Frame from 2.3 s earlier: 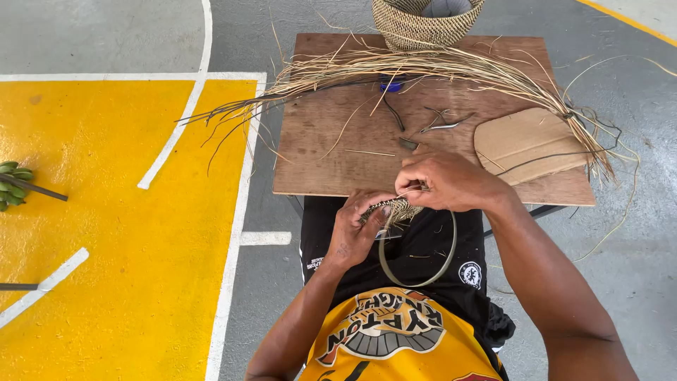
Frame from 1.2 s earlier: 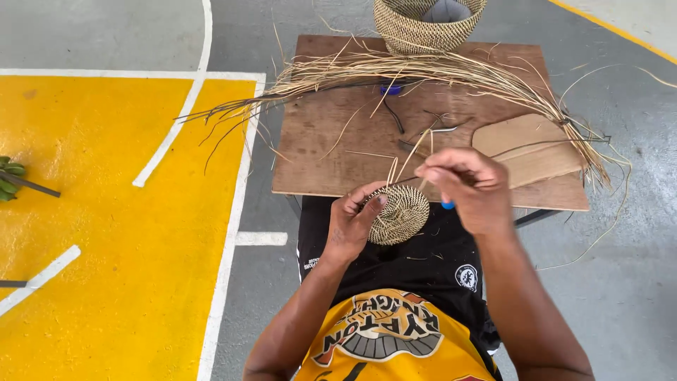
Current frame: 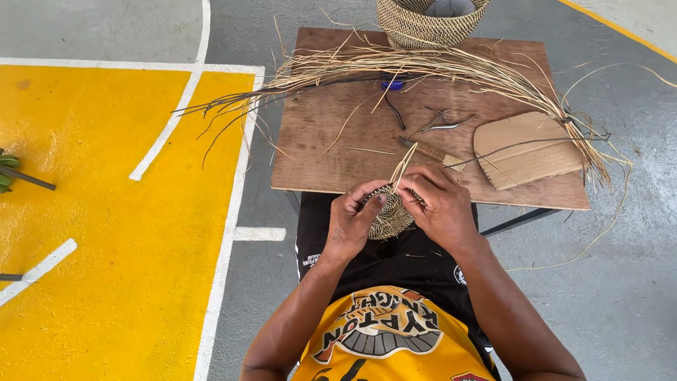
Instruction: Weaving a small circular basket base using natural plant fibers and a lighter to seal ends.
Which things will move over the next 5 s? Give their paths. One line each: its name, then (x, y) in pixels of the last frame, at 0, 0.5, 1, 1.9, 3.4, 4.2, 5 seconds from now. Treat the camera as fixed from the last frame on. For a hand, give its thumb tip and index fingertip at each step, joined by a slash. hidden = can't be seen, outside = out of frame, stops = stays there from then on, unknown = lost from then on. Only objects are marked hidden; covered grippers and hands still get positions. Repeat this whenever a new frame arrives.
blue-handled awl: hidden hidden hidden hidden hidden (435, 199) (469, 167)
left hand: (385, 197)/(388, 185) (384, 200)/(386, 189) (376, 197)/(375, 186) (380, 203)/(376, 199) (390, 210)/(387, 200) (388, 213)/(387, 203) (380, 196)/(380, 190)
right hand: (397, 192)/(402, 187) (396, 199)/(401, 194) (409, 195)/(409, 182) (407, 141)/(405, 127) (402, 198)/(408, 195) (416, 164)/(414, 160) (497, 127)/(487, 104)

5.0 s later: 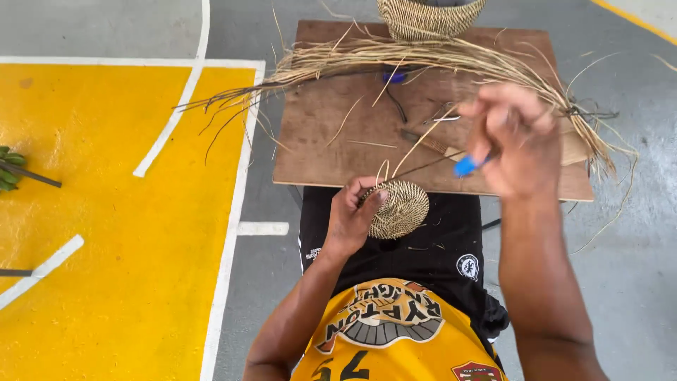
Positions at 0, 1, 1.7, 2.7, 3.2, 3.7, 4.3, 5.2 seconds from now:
small round woven basket base with trailing strands: (395, 210) (389, 209) (379, 190) (390, 190) (391, 192) (393, 194) (389, 192) (385, 191)
blue-handled awl: (472, 162) hidden (411, 302) (413, 233) (415, 238) (417, 237) (418, 231) (420, 231)
left hand: (384, 192)/(384, 185) (386, 192)/(388, 185) (371, 183)/(371, 174) (385, 192)/(385, 181) (389, 199)/(390, 188) (385, 198)/(385, 189) (381, 195)/(379, 186) (376, 192)/(374, 183)
right hand: (500, 121)/(490, 98) (401, 177)/(406, 165) (391, 262)/(389, 264) (415, 216)/(401, 193) (413, 218)/(404, 189) (412, 218)/(403, 190) (414, 214)/(402, 187) (419, 211)/(405, 182)

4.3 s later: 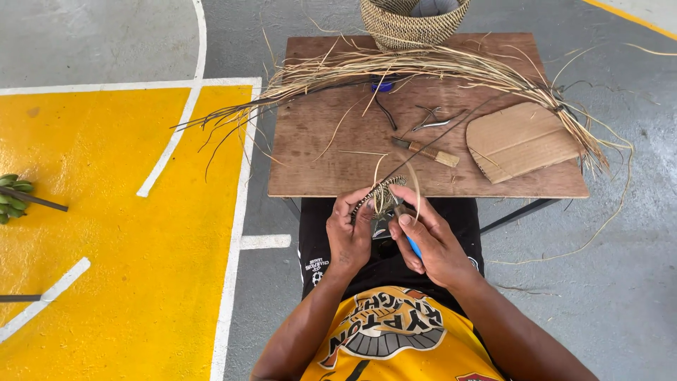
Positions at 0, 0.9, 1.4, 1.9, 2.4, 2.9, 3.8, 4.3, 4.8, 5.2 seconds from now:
small round woven basket base with trailing strands: (379, 198) (375, 197) (374, 197) (384, 206) (379, 211) (375, 209) (375, 212) (382, 211) (389, 209) (390, 211)
blue-handled awl: (409, 236) (412, 235) (415, 232) (427, 168) (447, 162) (426, 182) hidden hidden hidden hidden
right hand: (404, 219)/(392, 192) (409, 215)/(395, 187) (411, 213)/(395, 190) (403, 155)/(407, 145) (419, 127)/(413, 127) (391, 183)/(392, 170) (383, 197)/(381, 185) (395, 195)/(394, 183) (399, 131)/(416, 133) (392, 157)/(397, 154)

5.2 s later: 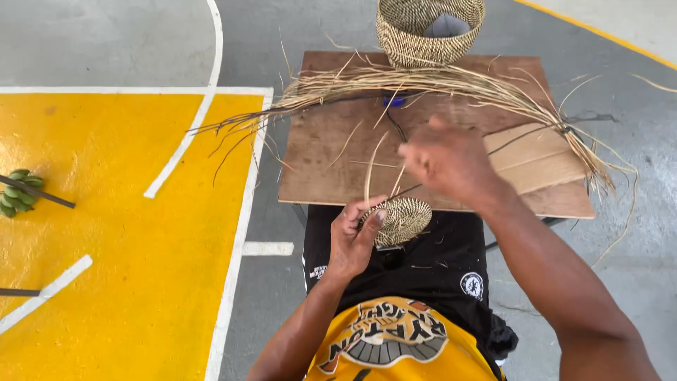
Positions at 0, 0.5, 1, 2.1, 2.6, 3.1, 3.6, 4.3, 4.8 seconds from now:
blue-handled awl: hidden hidden hidden hidden (442, 194) (432, 202) (433, 204) (420, 214) (419, 213)
right hand: (402, 168)/(407, 166) (390, 172)/(410, 177) (406, 192)/(406, 185) (469, 90)/(461, 95) (407, 188)/(413, 168) (400, 193)/(402, 180) (402, 195)/(402, 182) (398, 202)/(399, 192) (397, 206)/(399, 197)

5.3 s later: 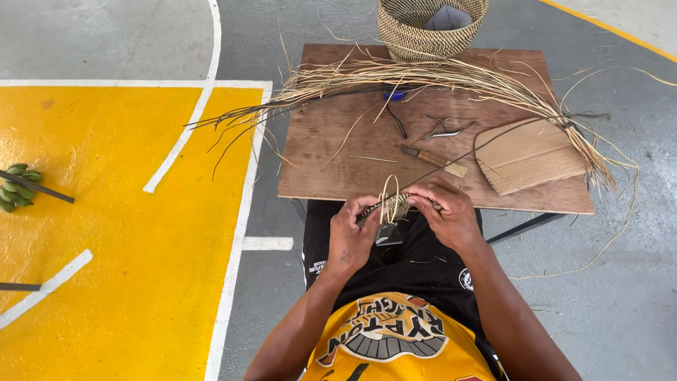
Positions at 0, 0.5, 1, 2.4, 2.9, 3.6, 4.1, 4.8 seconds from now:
small round woven basket base with trailing strands: (385, 208) (383, 198) (383, 198) (381, 239) (379, 240) (377, 250) (356, 232) (346, 231)
blue-handled awl: (436, 205) (433, 225) (433, 224) (444, 212) (455, 205) (464, 186) (486, 190) (493, 179)
left hand: (382, 212)/(377, 203) (390, 215)/(383, 211) (389, 216)/(382, 210) (381, 242)/(379, 235) (377, 244)/(372, 238) (376, 252)/(372, 245) (366, 245)/(365, 244) (356, 245)/(355, 242)
right hand: (410, 201)/(407, 189) (411, 202)/(405, 188) (417, 193)/(409, 188) (434, 185)/(424, 175) (439, 176)/(429, 165) (456, 156)/(445, 146) (463, 160)/(453, 155) (474, 150)/(468, 137)

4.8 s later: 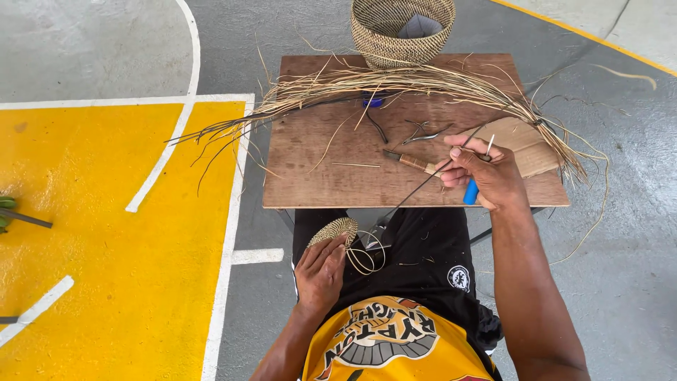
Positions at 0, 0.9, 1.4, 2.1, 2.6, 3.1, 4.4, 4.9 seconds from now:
small round woven basket base with trailing strands: (333, 236) (328, 235) (347, 229) (358, 234) (365, 227) (364, 228) (375, 223) (378, 227)
blue-handled awl: (476, 179) (494, 167) (435, 221) (409, 228) (414, 207) hidden hidden hidden
left hand: (344, 250)/(342, 247) (336, 248)/(336, 246) (350, 240)/(345, 236) (356, 235)/(353, 228) (364, 231)/(360, 225) (368, 228)/(365, 220) (369, 222)/(369, 218) (372, 223)/(368, 220)
right hand: (456, 151)/(450, 139) (482, 133)/(474, 122) (419, 192)/(407, 182) (379, 218)/(375, 207) (386, 212)/(386, 202) (373, 224)/(376, 206) (371, 193)/(385, 192) (389, 162)/(416, 183)

